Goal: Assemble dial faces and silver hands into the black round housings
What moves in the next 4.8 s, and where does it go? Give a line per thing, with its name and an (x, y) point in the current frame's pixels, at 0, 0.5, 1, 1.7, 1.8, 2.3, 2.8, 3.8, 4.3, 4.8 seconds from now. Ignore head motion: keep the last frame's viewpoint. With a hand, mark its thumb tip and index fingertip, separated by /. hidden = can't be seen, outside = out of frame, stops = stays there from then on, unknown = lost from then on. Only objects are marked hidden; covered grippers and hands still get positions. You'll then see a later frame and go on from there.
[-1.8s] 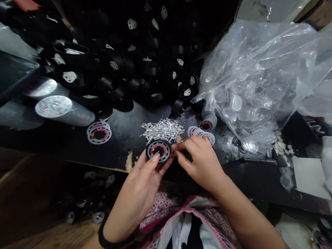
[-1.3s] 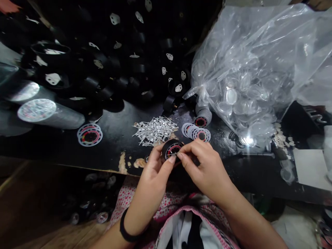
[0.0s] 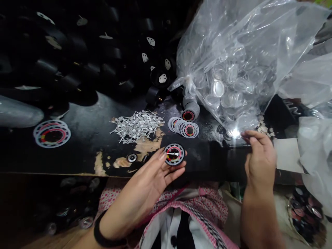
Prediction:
black round housing with dial face: (174, 154) (185, 157) (183, 156) (174, 152) (178, 148) (175, 149) (170, 152) (172, 148) (172, 165) hidden
silver gauge needle: (173, 154) hidden hidden (173, 152) (177, 148) (174, 150) (171, 152) hidden hidden hidden
metal punch tool: (241, 144) (192, 159) (217, 151) (239, 142) (240, 143) (243, 144) stops
left hand: (166, 150)/(173, 149) (185, 154)/(189, 153) (184, 155)/(187, 153) (169, 147)/(174, 146) (172, 145)/(176, 142) (172, 151)/(171, 145) (168, 148)/(166, 143) (159, 144)/(170, 143) (181, 164)/(179, 147) unknown
right hand: (254, 137)/(249, 133) (204, 155)/(194, 166) unknown

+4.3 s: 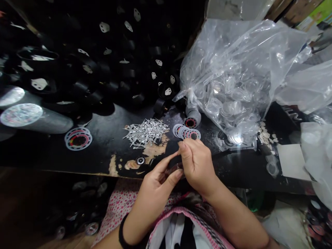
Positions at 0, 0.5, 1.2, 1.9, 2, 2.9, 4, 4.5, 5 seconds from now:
black round housing: hidden hidden (166, 144) (167, 157) (166, 156) (169, 152) (137, 161) (132, 149) (134, 146)
red and black dial face: hidden hidden hidden (197, 131) (198, 130) (172, 151) (137, 161) (132, 149) (134, 147)
right hand: (180, 142)/(180, 159) (162, 149)/(163, 158) (168, 150)/(163, 139) (198, 130)/(196, 130) (201, 128)/(199, 129) (176, 146)/(178, 147) (157, 145)/(157, 148) (151, 144)/(155, 146) (162, 149)/(163, 154)

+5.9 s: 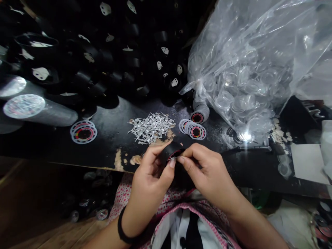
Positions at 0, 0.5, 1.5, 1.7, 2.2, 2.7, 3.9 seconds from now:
black round housing: (171, 152) (162, 149) (196, 159) (199, 159) (198, 159) (189, 154) (179, 153)
red and black dial face: (174, 156) (162, 150) (196, 159) (199, 159) (198, 159) (189, 155) (179, 153)
silver gauge needle: (173, 158) (165, 151) (193, 158) (198, 159) (198, 159) (188, 155) (179, 152)
metal punch tool: (254, 148) (254, 148) (209, 161) (232, 167) (252, 149) (263, 148) hidden
left hand: (173, 156)/(173, 150) (169, 150)/(166, 145) (195, 155)/(201, 154) (196, 155)/(199, 153) (192, 156)/(198, 155) (183, 150)/(187, 145) (178, 149)/(183, 147)
right hand: (180, 157)/(184, 167) (217, 152)/(224, 164) (224, 163)/(218, 180) (225, 167)/(227, 191) (269, 148)/(268, 153) (217, 157)/(210, 155) (230, 102)/(226, 94)

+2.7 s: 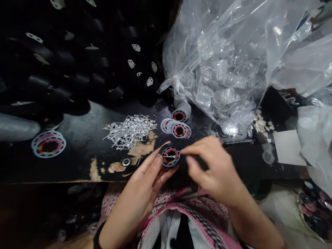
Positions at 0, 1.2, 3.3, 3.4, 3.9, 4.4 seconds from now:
black round housing: (170, 156) (161, 155) hidden hidden hidden hidden
red and black dial face: (170, 156) (161, 155) hidden hidden hidden hidden
red and black dial face: hidden hidden (179, 131) (188, 135) (180, 132) (182, 132)
silver gauge needle: (169, 156) (161, 154) hidden hidden hidden hidden
left hand: (162, 152)/(169, 146) (160, 151)/(165, 148) (70, 190)/(60, 168) (63, 151)/(64, 131) (45, 22)/(45, 30) (86, 53)/(78, 43)
right hand: (197, 156)/(190, 154) (208, 98)/(204, 90) (175, 145)/(176, 132) (183, 140)/(184, 126) (184, 133)/(182, 125) (192, 131)/(187, 129)

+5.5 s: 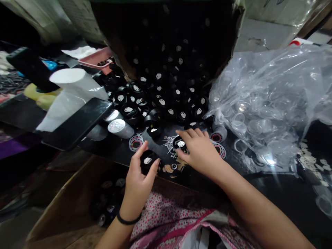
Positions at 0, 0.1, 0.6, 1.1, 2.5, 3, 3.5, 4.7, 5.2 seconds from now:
black round housing: (149, 162) (150, 160) (165, 142) (189, 161) (183, 163) (186, 163) (197, 163) (173, 166) (172, 159)
black round housing: (180, 144) (176, 129) (191, 126) stops
red and black dial face: hidden hidden hidden hidden (202, 158) (204, 162) (201, 164) (174, 166) (173, 159)
left hand: (158, 159)/(147, 142) (158, 158)/(148, 142) (169, 137)/(163, 127) (194, 170)/(188, 142) (174, 159)/(186, 155) (177, 158)/(186, 154) (193, 160)/(196, 154) (173, 163)/(175, 161) (171, 157)/(175, 154)
right hand: (176, 145)/(175, 129) (174, 136)/(174, 119) (178, 145)/(169, 141) (194, 153)/(196, 158) (203, 161)/(207, 161) (206, 162)/(204, 150) (207, 160)/(202, 157) (196, 159)/(196, 158) (189, 155)/(191, 156)

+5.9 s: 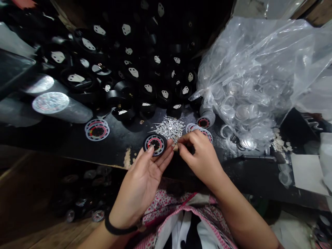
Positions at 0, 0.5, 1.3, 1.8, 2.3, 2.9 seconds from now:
black round housing: (155, 145) (176, 148) (172, 154) (170, 154) (184, 151) (183, 161)
red and black dial face: (155, 145) (176, 149) (172, 156) (170, 155) (185, 153) hidden
silver gauge needle: (177, 143) (180, 154) (188, 155) (188, 155) (186, 157) hidden
left hand: (157, 143)/(163, 140) (174, 149)/(171, 138) (168, 157)/(174, 148) (168, 153)/(172, 143) (186, 156)/(184, 147) (185, 167)/(186, 153)
right hand: (179, 144)/(177, 146) (185, 154)/(184, 159) (190, 155)/(192, 157) (192, 157)/(192, 160) (191, 157)/(191, 162) (192, 164)/(193, 174)

